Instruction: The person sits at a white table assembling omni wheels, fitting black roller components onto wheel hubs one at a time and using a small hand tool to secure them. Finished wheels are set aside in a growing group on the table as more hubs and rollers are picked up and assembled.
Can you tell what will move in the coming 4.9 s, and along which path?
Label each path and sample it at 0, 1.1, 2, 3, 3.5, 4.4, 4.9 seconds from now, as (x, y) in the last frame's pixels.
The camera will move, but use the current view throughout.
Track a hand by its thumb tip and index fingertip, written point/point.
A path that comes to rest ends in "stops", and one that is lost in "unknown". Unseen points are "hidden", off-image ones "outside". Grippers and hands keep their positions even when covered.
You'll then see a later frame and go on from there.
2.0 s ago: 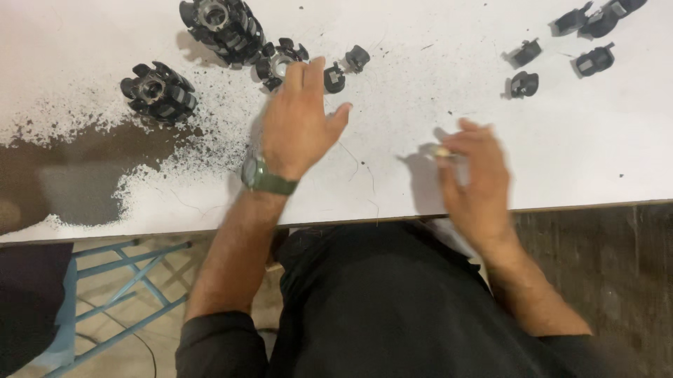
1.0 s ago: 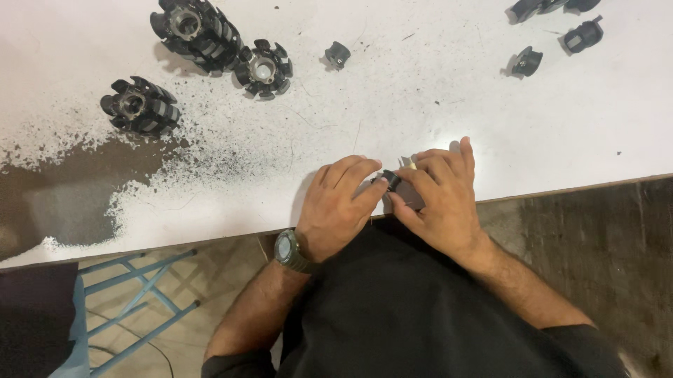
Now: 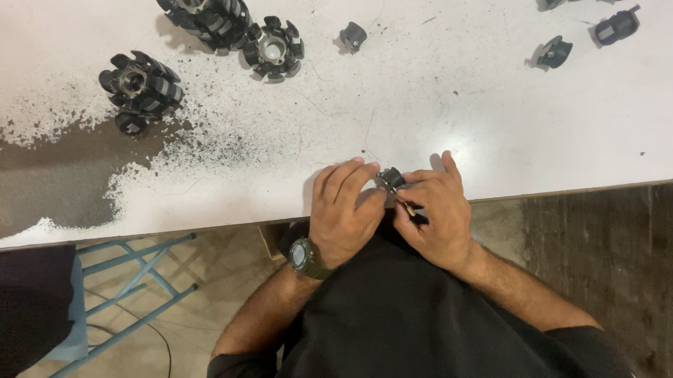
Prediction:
small blade tool with cream handle: (407, 207) (409, 208) (410, 163) (412, 212) (428, 201) (428, 143) (429, 155)
small black roller: (391, 180) (391, 178) (394, 183) (397, 191) (406, 178) (560, 18) (560, 18)
small black roller: (353, 36) (353, 36) (353, 36) (353, 36) (353, 36) (411, 164) (416, 176)
left hand: (379, 195)/(379, 192) (380, 193)/(380, 185) (369, 191)/(371, 187) (383, 198)/(376, 196) (385, 199)/(384, 192) (403, 174)/(403, 151) (399, 188)/(403, 174)
right hand: (399, 203)/(402, 194) (400, 198)/(399, 195) (394, 199)/(402, 173) (406, 210)/(411, 201) (415, 194)/(417, 186) (410, 186)/(417, 153) (410, 192)/(417, 164)

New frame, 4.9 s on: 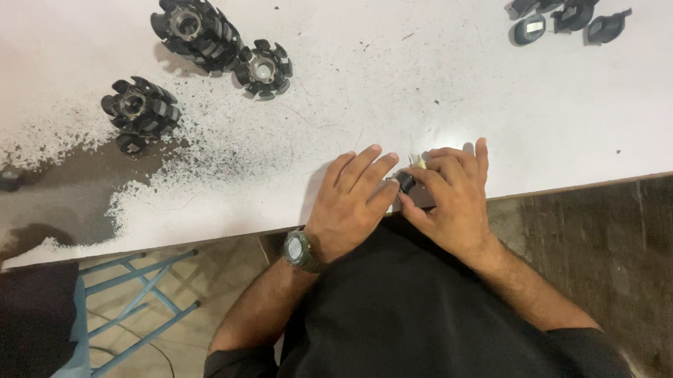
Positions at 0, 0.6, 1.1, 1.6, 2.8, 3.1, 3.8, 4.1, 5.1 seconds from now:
small blade tool with cream handle: (419, 162) (417, 202) (413, 205) (408, 206) (416, 168) (418, 170) (421, 170) (419, 192) (489, 114)
small black roller: (405, 182) (402, 181) (402, 182) (399, 182) (397, 184) (403, 183) (402, 185) (406, 185) (491, 85)
left hand: (391, 195)/(394, 181) (389, 201)/(388, 193) (396, 196)/(396, 193) (388, 195)/(388, 187) (380, 182)/(379, 164) (388, 190)/(386, 181) (384, 190)/(380, 185) (392, 196)/(385, 193) (328, 149)/(323, 146)
right hand: (403, 198)/(408, 171) (415, 204)/(416, 197) (409, 205)/(414, 198) (408, 209)/(410, 205) (399, 199)/(408, 179) (400, 199)/(410, 181) (405, 200)/(413, 180) (413, 203)/(414, 194) (491, 119)/(494, 110)

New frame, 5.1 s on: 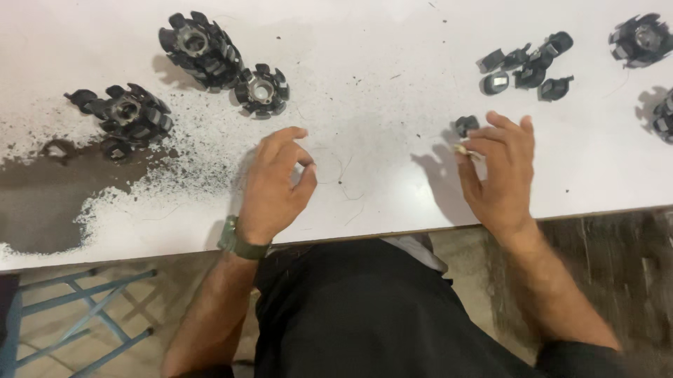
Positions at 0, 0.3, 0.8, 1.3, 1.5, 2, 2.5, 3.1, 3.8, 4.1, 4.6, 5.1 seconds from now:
small blade tool with cream handle: (462, 150) (490, 70) (342, 122) (435, 198) (450, 182) (390, 218) (392, 208) (396, 210) (389, 222) (387, 220) stops
bunch of small black rollers: (532, 69) (528, 49) outside outside outside hidden hidden hidden hidden hidden hidden hidden
black wheel hub with metal centre: (262, 90) (262, 90) (262, 90) (303, 116) (337, 164) (359, 205) (364, 208) stops
left hand: (315, 171)/(311, 167) (352, 239)/(346, 239) (248, 183)/(229, 168) (325, 144)/(301, 83) (363, 193)/(339, 125) (351, 243)/(382, 177) (371, 219)/(353, 197) (370, 216)/(364, 197) (362, 214)/(362, 203) (363, 217)/(361, 210) (367, 213)/(364, 205) (364, 209)/(362, 203)
right hand: (463, 155)/(466, 147) (493, 73)/(495, 65) (339, 122)/(334, 110) (429, 205)/(430, 198) (448, 189)/(459, 181) (389, 225)/(399, 213) (387, 210)/(395, 202) (390, 212)/(402, 202) (382, 222)/(385, 210) (379, 220)/(381, 208) (387, 219)/(393, 204) (385, 220)/(385, 209)

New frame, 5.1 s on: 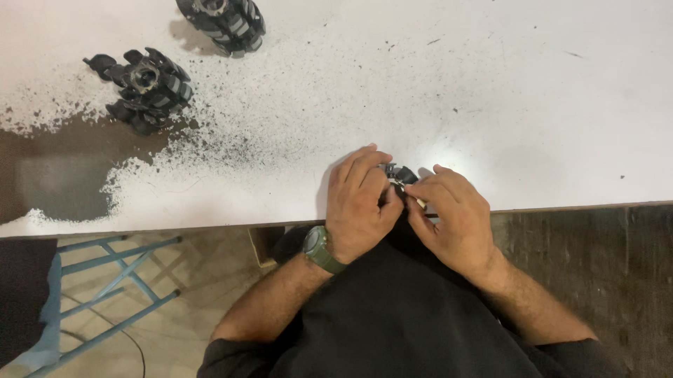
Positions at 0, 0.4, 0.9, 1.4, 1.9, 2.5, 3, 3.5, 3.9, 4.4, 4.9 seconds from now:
small blade tool with cream handle: (414, 197) (419, 190) (415, 198) (411, 210) (413, 212) (479, 159) (460, 174) (453, 184) (430, 183) (419, 197) (416, 198)
black wheel hub with metal centre: (391, 187) (387, 193) (390, 198) (390, 200) (393, 198) (544, 73) stops
black wheel hub with metal centre: (211, 5) (211, 5) (211, 5) (211, 5) (211, 5) (211, 5) (256, 98) (378, 179) (390, 183) stops
black wheel hub with metal centre: (226, 23) (226, 23) (226, 23) (226, 23) (226, 23) (226, 23) (269, 109) (257, 124) stops
black wheel hub with metal centre: (238, 38) (238, 38) (238, 38) (238, 38) (238, 38) (238, 38) (273, 121) (263, 141) stops
left hand: (388, 188)/(386, 181) (381, 183)/(380, 172) (381, 183)/(381, 169) (378, 197)/(379, 183) (381, 203)/(380, 191) (272, 10)/outside (298, 150)/(259, 55) (404, 209)/(387, 132) (395, 197)/(404, 176) (388, 192)/(389, 178) (387, 192)/(387, 181)
right hand: (411, 201)/(411, 189) (410, 187)/(419, 176) (404, 196)/(411, 188) (399, 206)/(405, 197) (400, 202)/(405, 198) (475, 162)/(485, 155) (456, 177)/(466, 170) (450, 189)/(468, 178) (428, 188)/(437, 175) (410, 196)/(416, 184) (406, 196)/(411, 185)

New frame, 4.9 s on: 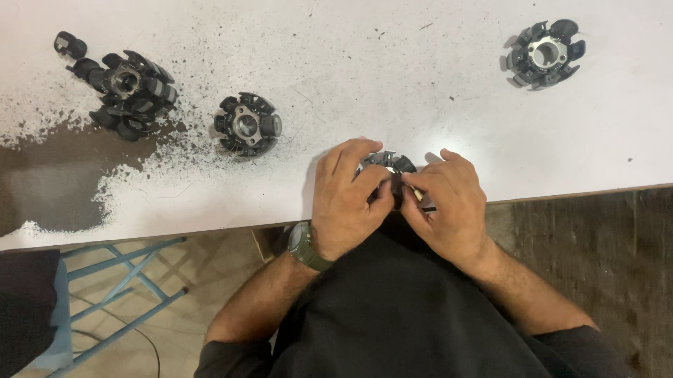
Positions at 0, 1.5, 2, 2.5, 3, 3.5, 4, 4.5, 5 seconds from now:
small blade tool with cream handle: (414, 191) (418, 188) (419, 181) (417, 178) (411, 192) (412, 193) (412, 193) (458, 157) (452, 160)
black wheel hub with metal centre: (385, 181) (387, 181) (384, 182) (387, 185) (387, 185) (389, 188) (393, 185) (431, 159) (516, 110)
black wheel hub with metal centre: (246, 125) (246, 125) (246, 125) (246, 125) (246, 125) (246, 125) (246, 125) (246, 125) (357, 155)
left hand: (385, 186)/(385, 175) (386, 175)/(380, 169) (373, 176)/(375, 163) (375, 185)/(378, 173) (375, 173)/(371, 163) (380, 177)/(373, 171) (379, 187)/(378, 170) (335, 150)/(300, 124) (391, 166)/(353, 124)
right hand: (405, 189)/(409, 178) (412, 186)/(415, 177) (409, 176)/(416, 169) (402, 177)/(410, 167) (396, 188)/(404, 181) (399, 189)/(405, 180) (399, 189)/(406, 182) (440, 150)/(447, 145) (450, 166)/(463, 155)

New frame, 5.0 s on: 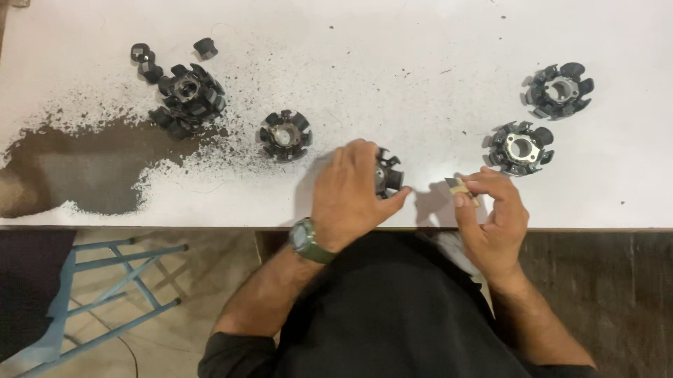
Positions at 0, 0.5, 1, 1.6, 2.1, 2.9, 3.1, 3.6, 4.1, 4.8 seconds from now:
small blade tool with cream handle: (461, 189) (419, 192) (423, 188) (415, 206) (413, 202) (413, 201) (419, 195) (412, 196) (409, 205) (408, 209)
black wheel hub with metal centre: (375, 173) (384, 182) (382, 191) (385, 195) (385, 194) (387, 193) (387, 196) (382, 196) (387, 201) (391, 201)
left hand: (404, 190)/(372, 148) (392, 184)/(384, 177) (359, 206)/(352, 190) (385, 199)/(383, 188) (392, 200)/(387, 194) (385, 192)/(379, 187) (383, 194)/(380, 172) (377, 194)/(376, 186) (381, 189)/(381, 179) (380, 200)/(380, 187)
right hand: (458, 195)/(471, 185) (411, 188)/(418, 180) (416, 192)/(425, 179) (406, 205)/(409, 191) (404, 202)/(405, 188) (407, 201)/(408, 188) (412, 196)/(417, 186) (404, 196)/(409, 185) (400, 206)/(404, 193) (398, 202)/(400, 193)

